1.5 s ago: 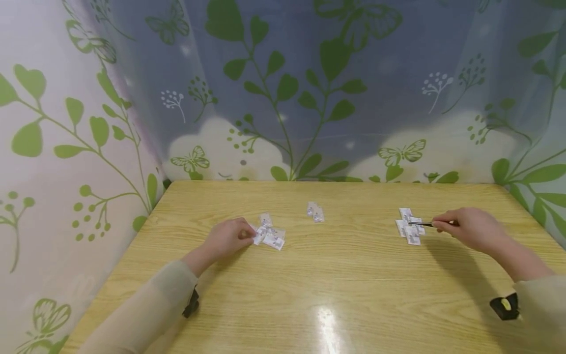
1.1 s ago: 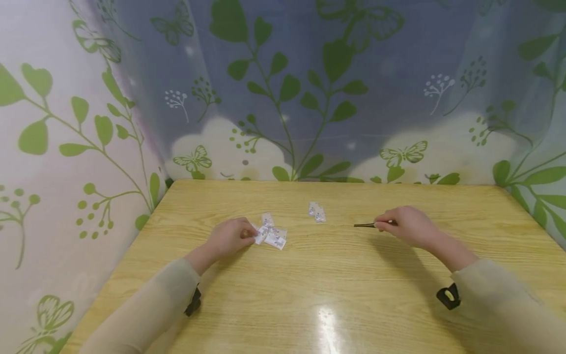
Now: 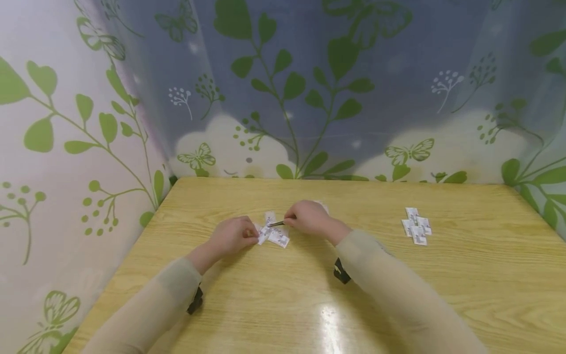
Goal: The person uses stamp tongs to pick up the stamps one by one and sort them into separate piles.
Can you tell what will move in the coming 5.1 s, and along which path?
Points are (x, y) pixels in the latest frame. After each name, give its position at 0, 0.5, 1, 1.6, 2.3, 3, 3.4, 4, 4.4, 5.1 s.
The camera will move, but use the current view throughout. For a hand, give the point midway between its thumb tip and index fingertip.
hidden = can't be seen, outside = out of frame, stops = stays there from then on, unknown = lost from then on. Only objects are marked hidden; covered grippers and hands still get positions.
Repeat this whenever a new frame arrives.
metal stamp tongs: (280, 223) (278, 225) (276, 221) (281, 209) (320, 221) (332, 239) (336, 251) (327, 249) (327, 253) (326, 257)
white printed stamp: (266, 232) (266, 232) (263, 231) (265, 219) (302, 229) (313, 248) (312, 253) (312, 256) stops
left hand: (260, 237) (259, 237) (258, 237) (259, 235) (277, 233) (302, 258) (301, 254) stops
right hand: (285, 220) (282, 221) (281, 219) (286, 206) (324, 218) (334, 234) (337, 246) (331, 244) (330, 248) (330, 253)

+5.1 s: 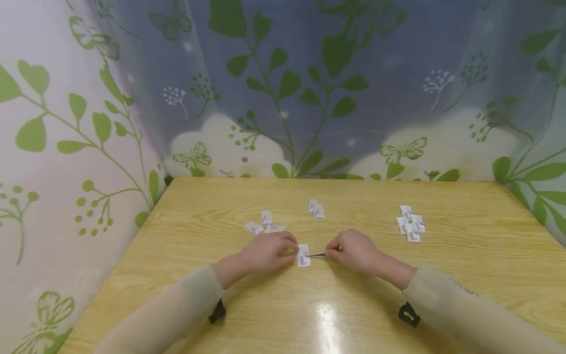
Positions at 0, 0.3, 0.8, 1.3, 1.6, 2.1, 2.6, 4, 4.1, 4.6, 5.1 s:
metal stamp tongs: (321, 255) (331, 247) (360, 243) (426, 232) (452, 232) (450, 238) (456, 235) (295, 235) (295, 235) (294, 238) (290, 236)
white printed stamp: (303, 256) (312, 247) (341, 242) (405, 228) (430, 229) (428, 236) stops
left hand: (296, 250) (277, 237) (269, 237) stops
right hand: (325, 251) (333, 243) (362, 239) (425, 228) (450, 231) (446, 236) (452, 234) (303, 232) (302, 232) (301, 236) (295, 233)

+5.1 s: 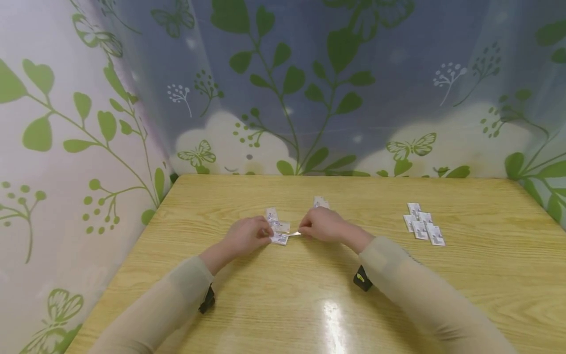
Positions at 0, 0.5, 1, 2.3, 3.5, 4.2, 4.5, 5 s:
metal stamp tongs: (295, 234) (306, 236) (339, 253) (336, 261) (397, 238) (440, 215) stops
white printed stamp: (279, 239) (289, 240) (321, 256) (319, 267) (373, 235) (418, 216) (423, 218) (426, 222)
left hand: (273, 236) (276, 232) (304, 255) (310, 261) (276, 224) stops
right hand: (300, 231) (312, 234) (342, 248) (339, 258) (396, 236) (437, 215) stops

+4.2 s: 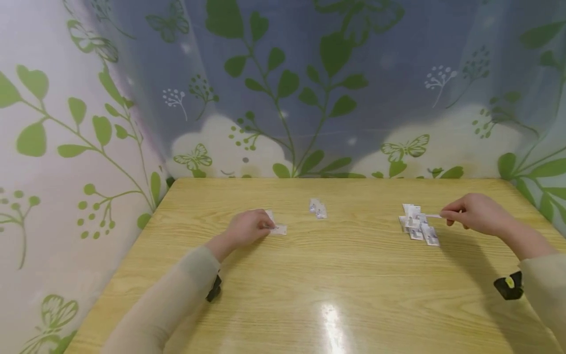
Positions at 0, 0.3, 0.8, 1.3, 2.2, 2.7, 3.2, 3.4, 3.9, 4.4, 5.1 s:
metal stamp tongs: (434, 215) (437, 218) (436, 218) (422, 216) (323, 222) (302, 226) (294, 228) (294, 228) (303, 228) (333, 250) (333, 256)
beige and purple stamp: (278, 230) (278, 230) (278, 230) (278, 230) (278, 230) (278, 230) (278, 230) (278, 229) (286, 229) (311, 254) (317, 261)
left hand: (273, 228) (273, 228) (274, 228) (274, 228) (273, 228) (273, 228) (273, 227) (273, 228) (271, 225) (296, 241) (308, 257)
right hand: (431, 215) (432, 216) (432, 217) (419, 214) (325, 220) (308, 226) (301, 227) (299, 227) (308, 225) (338, 245) (339, 250)

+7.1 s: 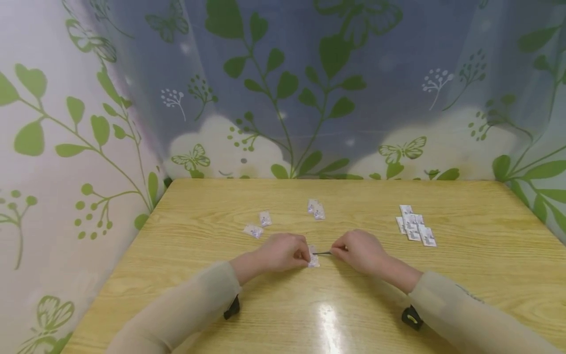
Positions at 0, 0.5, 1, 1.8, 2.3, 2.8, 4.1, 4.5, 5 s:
metal stamp tongs: (325, 253) (330, 245) (332, 221) (326, 213) (328, 214) (330, 212) (268, 226) (267, 227) (280, 226)
beige and purple stamp: (313, 257) (315, 247) (316, 222) (311, 215) stops
left hand: (307, 260) (291, 243) (253, 226) (248, 227) (248, 227) (248, 228) (248, 227) (248, 227) (253, 226)
right hand: (329, 248) (334, 240) (336, 220) (328, 210) (330, 210) (332, 211) (273, 222) (272, 223) (286, 223)

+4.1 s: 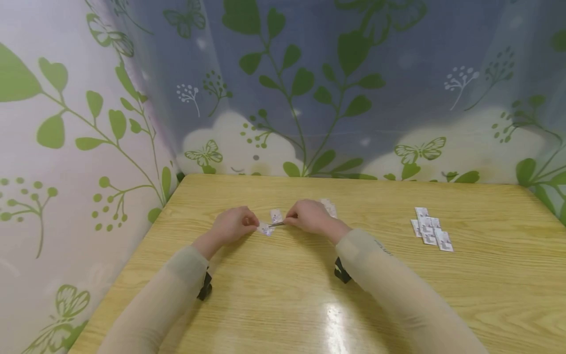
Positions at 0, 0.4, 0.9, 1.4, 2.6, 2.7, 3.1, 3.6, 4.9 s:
metal stamp tongs: (279, 224) (278, 225) (291, 225) (330, 249) (325, 259) (325, 259) (331, 243) (335, 216) (338, 204)
beige and purple stamp: (264, 229) (265, 229) (277, 229) (311, 252) (309, 264) (309, 264) (314, 246) (317, 216) (317, 210)
left hand: (259, 225) (259, 224) (264, 224) (300, 245) (306, 249) (306, 249) (283, 226) (273, 220) (275, 220)
right hand: (285, 220) (283, 222) (298, 222) (331, 244) (329, 253) (329, 253) (334, 238) (338, 213) (339, 203)

